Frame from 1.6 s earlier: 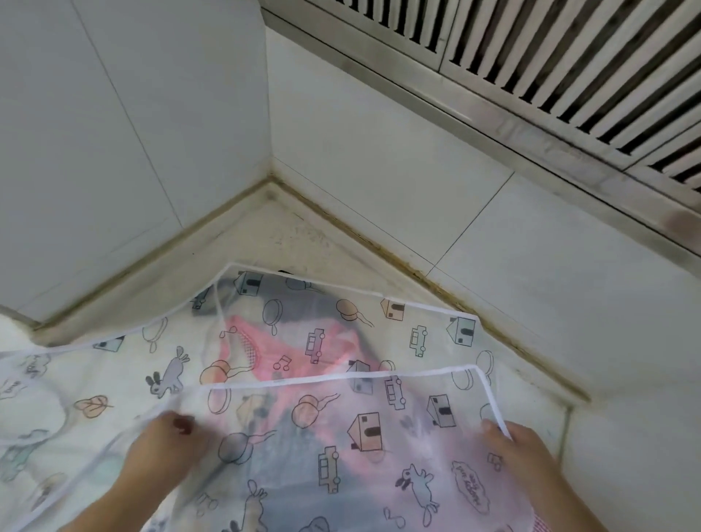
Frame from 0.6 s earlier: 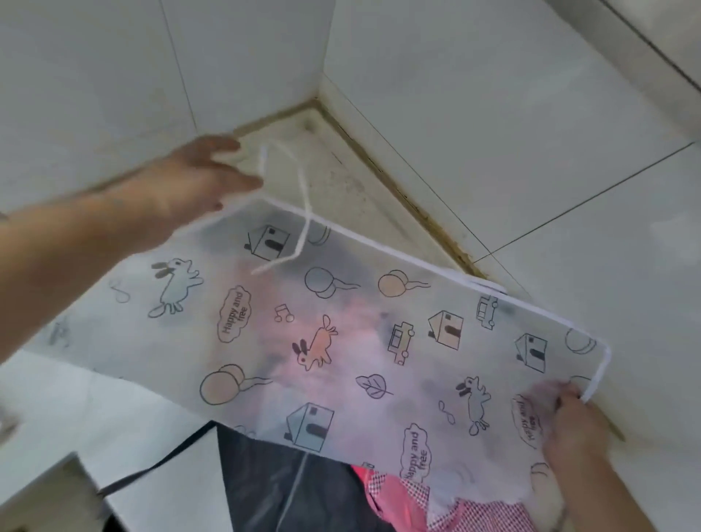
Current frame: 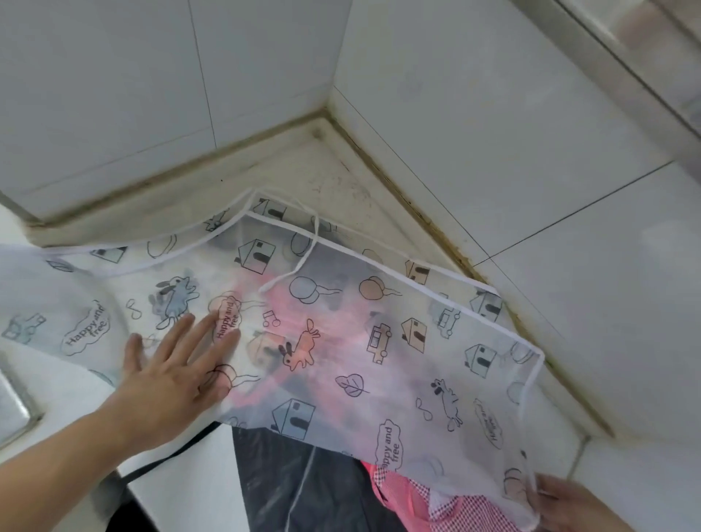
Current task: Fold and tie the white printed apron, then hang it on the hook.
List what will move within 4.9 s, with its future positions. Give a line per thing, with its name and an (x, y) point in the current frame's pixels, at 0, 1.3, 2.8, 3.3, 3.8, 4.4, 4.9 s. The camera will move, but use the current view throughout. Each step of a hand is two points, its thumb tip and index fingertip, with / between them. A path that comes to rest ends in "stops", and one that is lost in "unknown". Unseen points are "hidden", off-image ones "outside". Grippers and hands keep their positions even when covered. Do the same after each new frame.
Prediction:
white printed apron: (307, 335) (293, 361) (260, 336) (266, 347) (269, 355) (275, 359) (240, 373)
left hand: (226, 379)/(231, 328) (137, 462)/(190, 350) (100, 376)/(84, 311) (124, 378)/(133, 328) (180, 411)/(146, 320) (107, 424)/(144, 370) outside
right hand: (539, 488)/(526, 489) (548, 397)/(554, 397) (355, 258)/(373, 269) (358, 355)/(369, 331) (384, 457)/(404, 411) (358, 497)/(330, 447) (379, 486)/(336, 443)

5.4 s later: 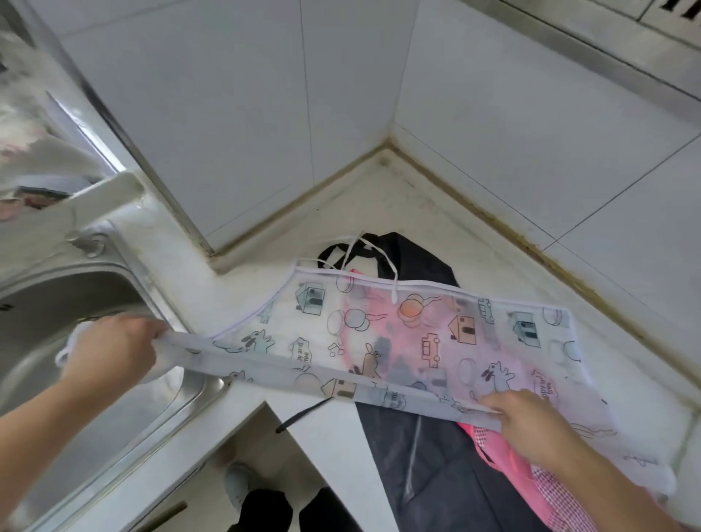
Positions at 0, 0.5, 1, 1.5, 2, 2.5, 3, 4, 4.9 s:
white printed apron: (367, 351) (367, 354) (383, 365) (348, 361) (361, 358) (363, 346) (359, 349) (332, 334) (352, 347)
left hand: (141, 345)/(160, 350) (116, 345)/(135, 346) (94, 355)/(146, 336) (260, 395)/(261, 396) (279, 306)/(273, 312) (330, 359)/(324, 314) (297, 352)/(268, 293) (311, 370)/(298, 309) (314, 372)/(300, 308)
right hand: (511, 419)/(485, 428) (499, 420)/(475, 392) (437, 424)/(425, 431) (469, 445)/(450, 441) (544, 364)/(526, 357) (475, 363)/(480, 331) (438, 393)/(449, 354) (302, 284)/(295, 278) unknown

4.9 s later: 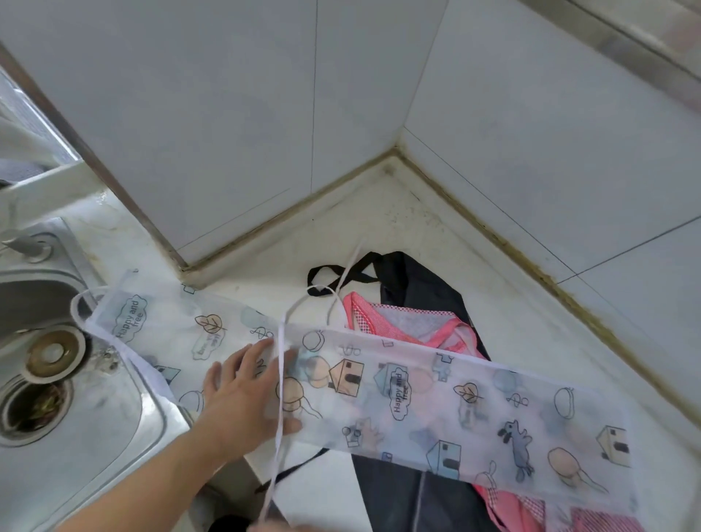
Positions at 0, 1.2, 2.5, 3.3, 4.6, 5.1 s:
white printed apron: (350, 389) (351, 393) (378, 401) (282, 397) (292, 400) (284, 413)
left hand: (306, 419)/(292, 340) (335, 429)/(334, 376) (356, 396)/(366, 391) (244, 382)/(222, 388) (179, 386)/(176, 396) (150, 409)/(150, 421)

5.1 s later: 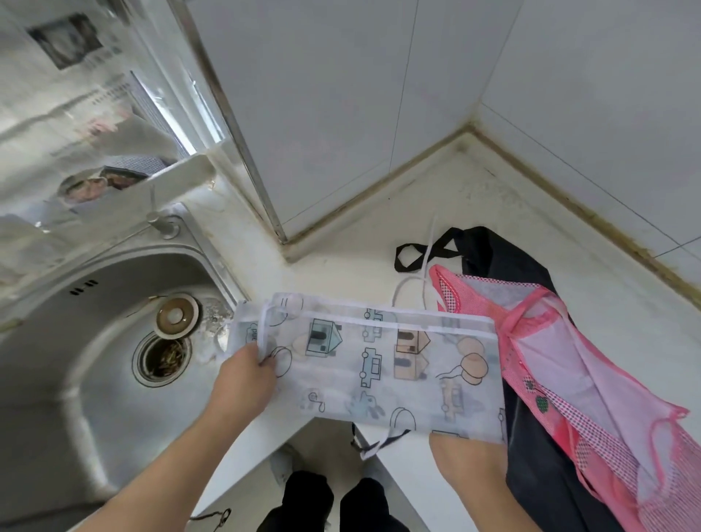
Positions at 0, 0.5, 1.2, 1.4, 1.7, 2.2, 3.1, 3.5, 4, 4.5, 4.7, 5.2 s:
white printed apron: (375, 367) (367, 373) (357, 364) (358, 366) (365, 368) (365, 367) (365, 369) (366, 361) (371, 363) stops
left hand: (268, 355)/(268, 365) (258, 359)/(253, 366) (326, 373)/(328, 335) (356, 409)/(356, 353) (366, 393)/(342, 325) stops

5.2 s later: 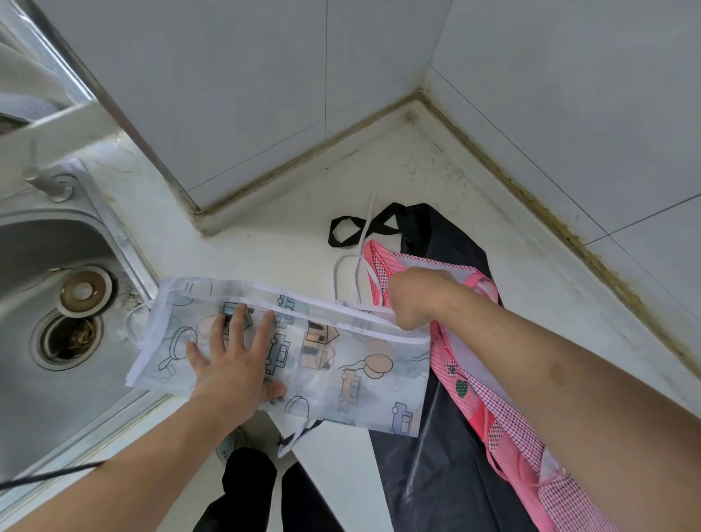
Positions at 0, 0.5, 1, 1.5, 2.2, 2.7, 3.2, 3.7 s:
white printed apron: (285, 353) (287, 354) (288, 355) (288, 355) (307, 366) (305, 361) (309, 358) (308, 364)
left hand: (284, 377)/(264, 306) (286, 377)/(265, 305) (287, 379)/(267, 306) (288, 382)/(267, 307) (246, 327)/(227, 291) (255, 341)/(224, 290) (256, 344)/(226, 294) (350, 423)/(339, 356)
right hand: (416, 312)/(411, 311) (431, 328)/(426, 334) (407, 336)/(423, 334) (410, 343)/(406, 338) (445, 352)/(431, 361) (441, 339)/(434, 369) (436, 389)/(435, 404) (440, 393)/(435, 398)

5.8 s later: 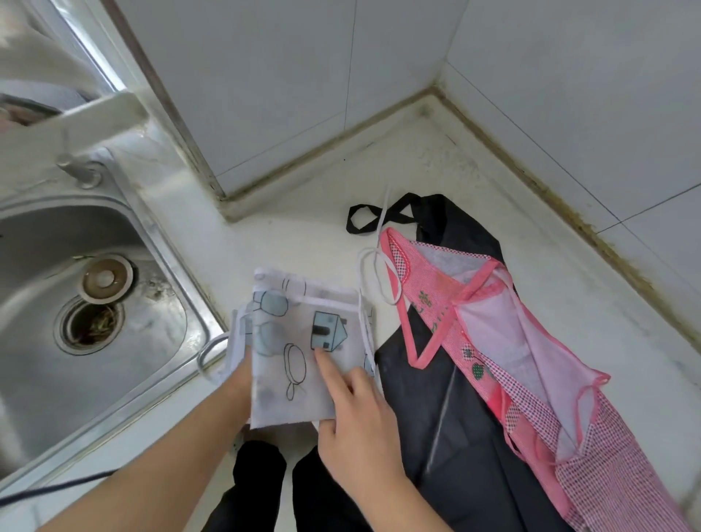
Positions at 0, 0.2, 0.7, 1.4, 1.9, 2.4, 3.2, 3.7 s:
white printed apron: (309, 349) (297, 356) (298, 357) (310, 354) (330, 355) (332, 355) (346, 356) (345, 356)
left hand: (282, 335)/(291, 349) (252, 302)/(271, 319) (316, 408)/(320, 339) (330, 395)/(317, 316) (349, 401)/(334, 320) (350, 401)/(337, 309) (344, 378)/(344, 307) (358, 410)/(347, 303)
right hand: (332, 428)/(321, 350) (325, 431)/(310, 360) (328, 395)/(328, 358) (366, 382)/(377, 395) (391, 426)/(385, 442) (391, 387)/(394, 382) (395, 378)/(395, 379) (380, 412)/(385, 379)

